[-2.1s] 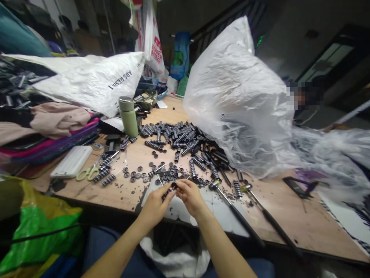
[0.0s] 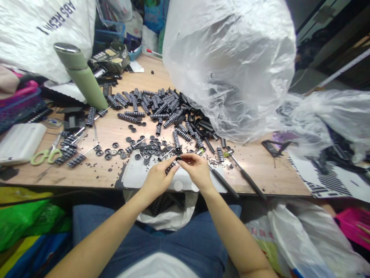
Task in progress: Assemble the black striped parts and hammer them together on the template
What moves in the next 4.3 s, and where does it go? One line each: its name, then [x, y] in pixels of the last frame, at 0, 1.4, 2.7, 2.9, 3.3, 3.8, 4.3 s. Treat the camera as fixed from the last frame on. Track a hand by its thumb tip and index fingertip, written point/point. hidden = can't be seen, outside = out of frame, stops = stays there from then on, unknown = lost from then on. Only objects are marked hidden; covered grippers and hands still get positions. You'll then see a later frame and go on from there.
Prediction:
black-handled hammer: [220, 178] [220, 178] [220, 178] [220, 178] [220, 178] [217, 173] [214, 188]
black striped roller: [171, 166] [165, 156] [174, 181] [175, 182] [182, 178] [184, 171] [181, 173]
black plastic roller holder: hidden hidden [179, 178] [180, 179] [184, 175] [187, 168] [183, 170]
left hand: [179, 166]/[178, 157] [176, 154]/[173, 151] [183, 161]/[185, 164] [184, 161]/[185, 167] [185, 174]/[188, 164] [179, 175]/[188, 170] [192, 184]/[190, 168]
right hand: [179, 162]/[179, 158] [204, 144]/[202, 142] [173, 201]/[181, 158] [175, 197]/[183, 159] [177, 187]/[185, 160] [218, 175]/[219, 178] [216, 194]/[213, 199]

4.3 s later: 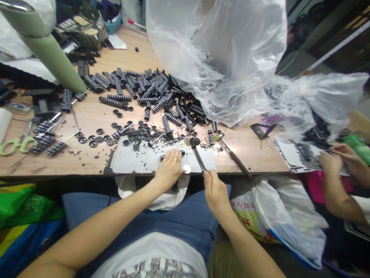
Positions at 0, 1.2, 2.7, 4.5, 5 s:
black-handled hammer: [203, 169] [214, 157] stops
black striped roller: [211, 138] [211, 138] [211, 138] [214, 135] [168, 138]
partly filled striped roller on metal rod: [56, 148] [56, 148] [51, 149] hidden [100, 137]
left hand: [182, 167]/[181, 152] [126, 145]/[124, 136] [52, 156]/[59, 146] unknown
right hand: [205, 173]/[202, 178] [184, 151]/[184, 148] [53, 131]/[60, 134] [212, 141]/[210, 127] [219, 129]/[219, 129]

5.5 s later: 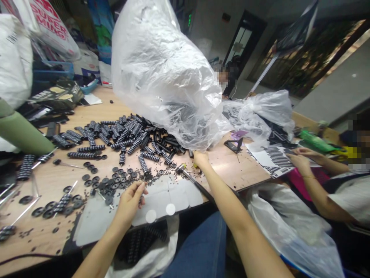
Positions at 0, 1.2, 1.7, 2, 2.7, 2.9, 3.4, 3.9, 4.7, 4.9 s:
black striped roller: [138, 195] [137, 207] [137, 205] [140, 206] [130, 204] [134, 203] [142, 202] [142, 196] [136, 201] [136, 203]
left hand: [147, 184]/[147, 185] [145, 202]/[147, 195] [146, 202]/[147, 194] [148, 204]/[149, 194] [140, 198]/[142, 196] [144, 198]/[146, 191] [152, 199]/[152, 189] [148, 194]/[148, 187] [147, 197]/[148, 189] [147, 198]/[149, 189]
right hand: [193, 158]/[195, 156] [145, 197]/[146, 192] [145, 198]/[148, 194] [147, 197]/[149, 193] [161, 177]/[158, 174] [155, 184]/[155, 179] [153, 195]/[150, 190] [173, 170]/[172, 167] [148, 193]/[146, 188] [149, 194]/[144, 190]

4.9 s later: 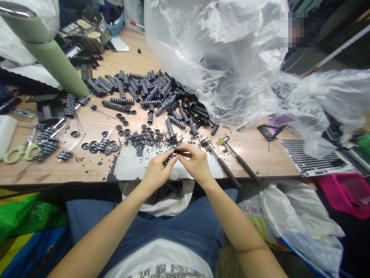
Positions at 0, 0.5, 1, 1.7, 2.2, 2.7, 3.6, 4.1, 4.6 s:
black striped roller: [169, 159] [169, 155] [167, 155] [143, 144] [145, 141] [153, 158] [163, 167] [173, 159] [172, 159]
black plastic roller holder: hidden hidden hidden [179, 135] [161, 142] [166, 159] [167, 163] [175, 157] [174, 157]
left hand: [177, 158]/[177, 151] [176, 156]/[175, 144] [173, 155]/[172, 146] [153, 145]/[152, 143] [157, 140]/[155, 141] [158, 141]/[164, 138] [169, 149]/[174, 148] [176, 163]/[177, 148] [167, 162]/[175, 157]
right hand: [179, 155]/[176, 150] [181, 158]/[173, 153] [208, 134]/[205, 133] [181, 143]/[178, 137] [166, 143]/[164, 142] [163, 183]/[168, 133] [164, 183]/[170, 145] [171, 171]/[175, 147] [220, 162]/[220, 167]

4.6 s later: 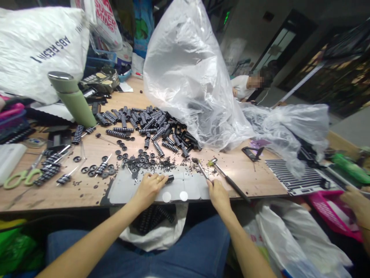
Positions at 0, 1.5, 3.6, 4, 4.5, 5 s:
black-handled hammer: [208, 180] [193, 183] [209, 185] stops
black striped roller: [117, 134] [117, 134] hidden [128, 130] [142, 165] [136, 155]
left hand: [161, 183]/[168, 178] [159, 182]/[165, 176] [122, 131]/[122, 131] [134, 130]/[132, 125] [146, 162]/[148, 158] [143, 155]/[142, 148]
right hand: [210, 182]/[211, 187] [195, 187]/[195, 193] [162, 201]/[161, 201] [169, 135]/[169, 134] [167, 138]/[166, 136] [160, 131]/[159, 130]

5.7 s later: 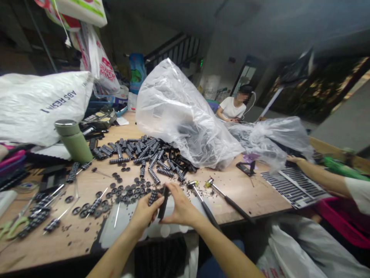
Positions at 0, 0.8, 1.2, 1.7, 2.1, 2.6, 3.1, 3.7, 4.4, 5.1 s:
black-handled hammer: [206, 208] [206, 208] [206, 208] [206, 208] [210, 208] [186, 226] [190, 217] [198, 204] stops
black striped roller: [153, 198] [160, 221] [163, 217] [172, 212] [170, 209] [165, 212] [169, 212] hidden hidden hidden
black plastic roller holder: [164, 202] [165, 216] [167, 212] [174, 209] [172, 206] [165, 208] [170, 208] hidden hidden hidden
black striped roller: [154, 177] [154, 177] [154, 177] [154, 177] [154, 177] [154, 177] [154, 177] [155, 177] [141, 190] [147, 192]
black plastic roller holder: hidden hidden hidden hidden hidden hidden hidden hidden [181, 156] [159, 198]
left hand: [164, 197]/[162, 198] [166, 198]/[168, 202] [168, 195]/[171, 202] [170, 217]/[174, 206] [165, 214]/[172, 206] [184, 232]/[174, 205] [169, 220]/[172, 207] [152, 217]/[158, 204] [149, 187]/[147, 185] [161, 194]/[155, 197]
right hand: [162, 227]/[165, 184] [164, 241]/[168, 195] [163, 239]/[169, 193] [174, 227]/[178, 201] [210, 212]/[209, 214] [192, 233]/[187, 238] [194, 223]/[194, 230] [155, 180]/[159, 184] [179, 163]/[176, 163] [154, 225]/[161, 184]

